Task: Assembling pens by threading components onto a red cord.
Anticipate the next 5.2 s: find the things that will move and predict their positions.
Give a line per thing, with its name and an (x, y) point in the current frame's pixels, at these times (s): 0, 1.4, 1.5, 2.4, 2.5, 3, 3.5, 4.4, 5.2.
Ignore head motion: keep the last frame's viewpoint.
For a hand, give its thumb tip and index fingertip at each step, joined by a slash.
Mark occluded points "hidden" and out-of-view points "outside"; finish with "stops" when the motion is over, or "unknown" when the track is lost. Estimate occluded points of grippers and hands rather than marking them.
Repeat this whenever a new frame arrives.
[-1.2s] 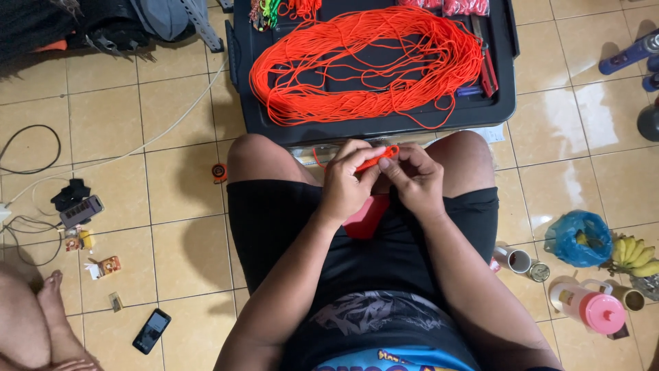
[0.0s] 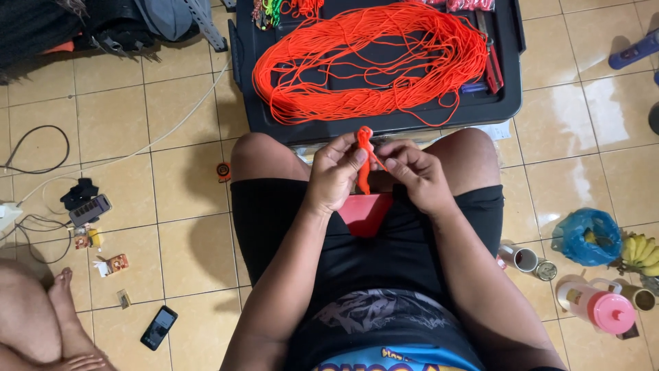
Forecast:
small folded bundle of red-orange cord: (364, 155) (374, 146) (375, 146) (383, 149) (384, 148) (380, 145) (385, 144) (380, 147) (342, 151)
left hand: (367, 152)/(367, 133) (364, 145)/(380, 153) (364, 146)/(381, 151) (373, 153)/(382, 157) (371, 149)/(382, 153) (370, 148)/(381, 156) (374, 146)/(384, 159) (371, 141)/(376, 167) (326, 135)/(352, 134)
right hand: (385, 163)/(393, 176) (380, 157)/(376, 148) (381, 154)/(379, 146) (385, 156)/(391, 156) (388, 156)/(394, 156) (384, 155)/(384, 156) (389, 148)/(392, 150) (388, 159)/(387, 153) (354, 215)/(359, 219)

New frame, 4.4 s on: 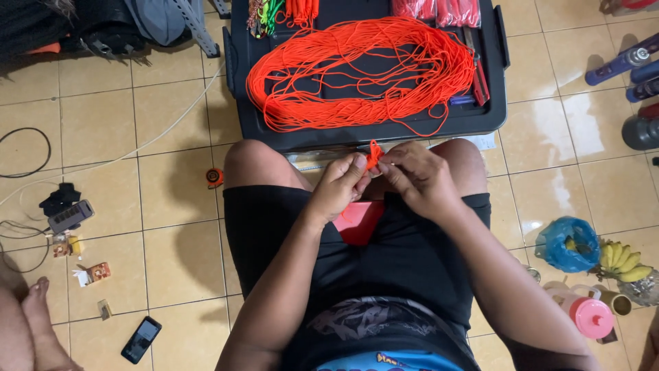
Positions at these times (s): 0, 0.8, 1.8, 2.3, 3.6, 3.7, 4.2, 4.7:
small folded bundle of red-orange cord: (373, 158) (335, 161) (339, 158) (352, 170) (347, 109) (353, 105) (326, 145) (320, 143)
left hand: (364, 152)/(369, 177) (320, 145)/(345, 145) (326, 151)/(354, 155) (341, 169)/(368, 179) (359, 102)/(361, 103) (350, 93)/(361, 108) (348, 101)/(357, 107) (340, 104)/(347, 106)
right hand: (380, 170)/(379, 163) (347, 224)/(352, 228) (344, 229)/(356, 240) (345, 223)/(349, 213) (350, 131)/(361, 101) (358, 112)/(362, 103) (408, 80)/(401, 85) (456, 64)/(452, 68)

